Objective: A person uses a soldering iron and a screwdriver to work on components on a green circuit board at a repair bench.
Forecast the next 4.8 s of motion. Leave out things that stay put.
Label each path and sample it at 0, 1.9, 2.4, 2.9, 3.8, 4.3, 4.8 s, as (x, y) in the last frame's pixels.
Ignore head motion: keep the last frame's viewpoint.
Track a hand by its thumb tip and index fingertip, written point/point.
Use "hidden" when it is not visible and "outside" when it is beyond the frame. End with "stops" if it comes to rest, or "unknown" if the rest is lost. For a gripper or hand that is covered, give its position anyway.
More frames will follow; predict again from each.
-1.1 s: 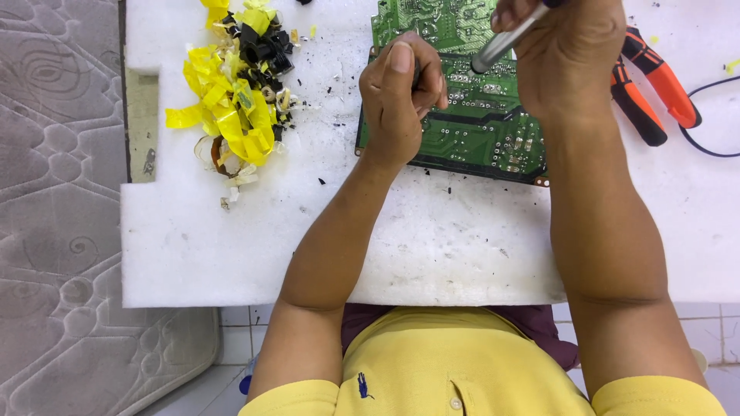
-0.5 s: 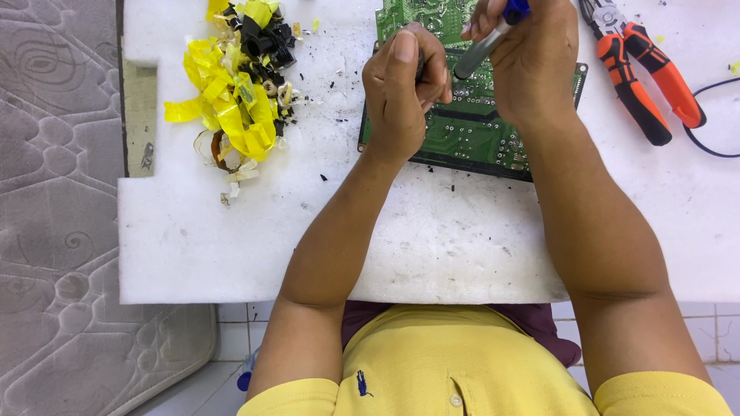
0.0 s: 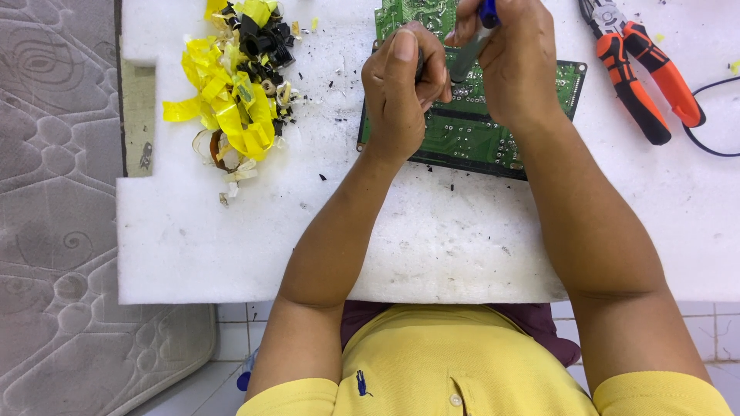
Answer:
silver and blue soldering tool: (475, 44) (514, 29) (497, 32) (476, 38) hidden hidden (508, 31)
right hand: outside/(465, 13) outside/(533, 8) outside/(508, 5) outside/(471, 8) unknown

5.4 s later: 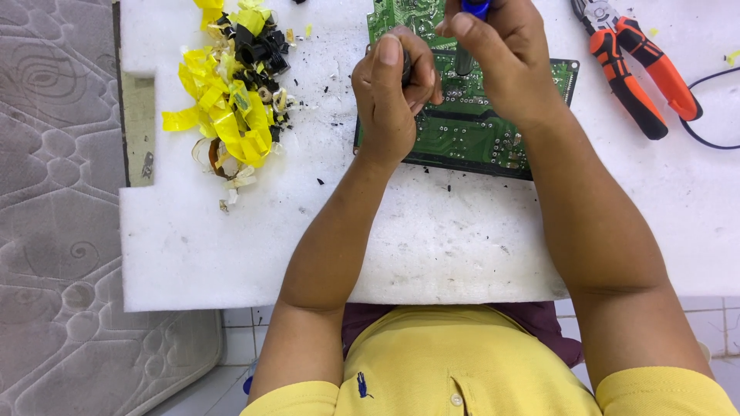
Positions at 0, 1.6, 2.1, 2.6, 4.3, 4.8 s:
silver and blue soldering tool: (467, 37) hidden hidden (489, 26) hidden hidden
black and yellow screwdriver: (407, 72) (407, 69) (407, 69) (406, 69) (432, 84) (432, 83)
left hand: (394, 45)/(430, 81) (393, 46)/(429, 81) (395, 48)/(430, 81) (393, 46)/(429, 80) (418, 65)/(454, 100) (419, 63)/(455, 100)

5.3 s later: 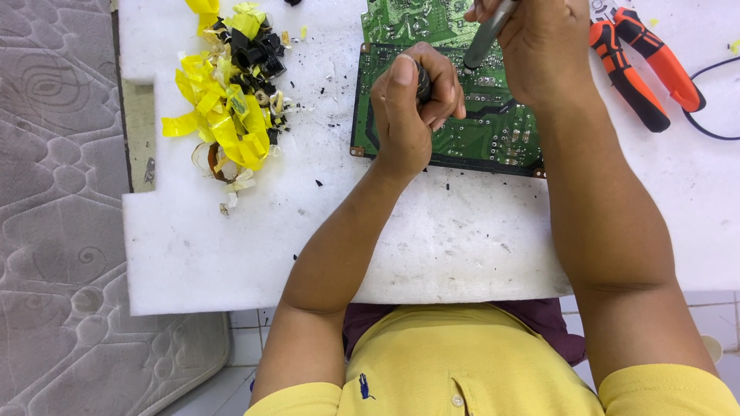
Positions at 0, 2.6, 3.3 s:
silver and blue soldering tool: hidden (508, 17) (495, 27)
left hand: (408, 64)/(448, 99) (425, 77)/(460, 109) (424, 75)/(459, 107)

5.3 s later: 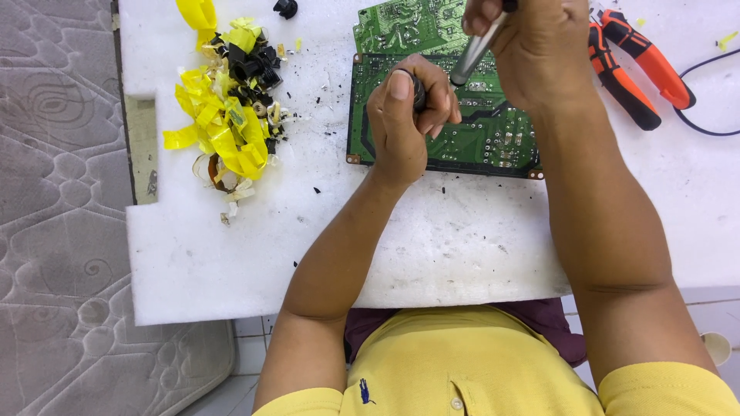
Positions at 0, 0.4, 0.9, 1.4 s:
silver and blue soldering tool: (484, 39) (445, 12) (386, 26) (386, 26)
black and yellow screwdriver: (417, 94) (423, 69) (414, 63) (422, 55)
left hand: (406, 79)/(445, 105) (447, 64)/(454, 37) (439, 55)/(433, 9) (438, 60)/(423, 5)
right hand: outside (465, 5)/(435, 8) (442, 57)/(431, 45) (437, 91)/(443, 80)

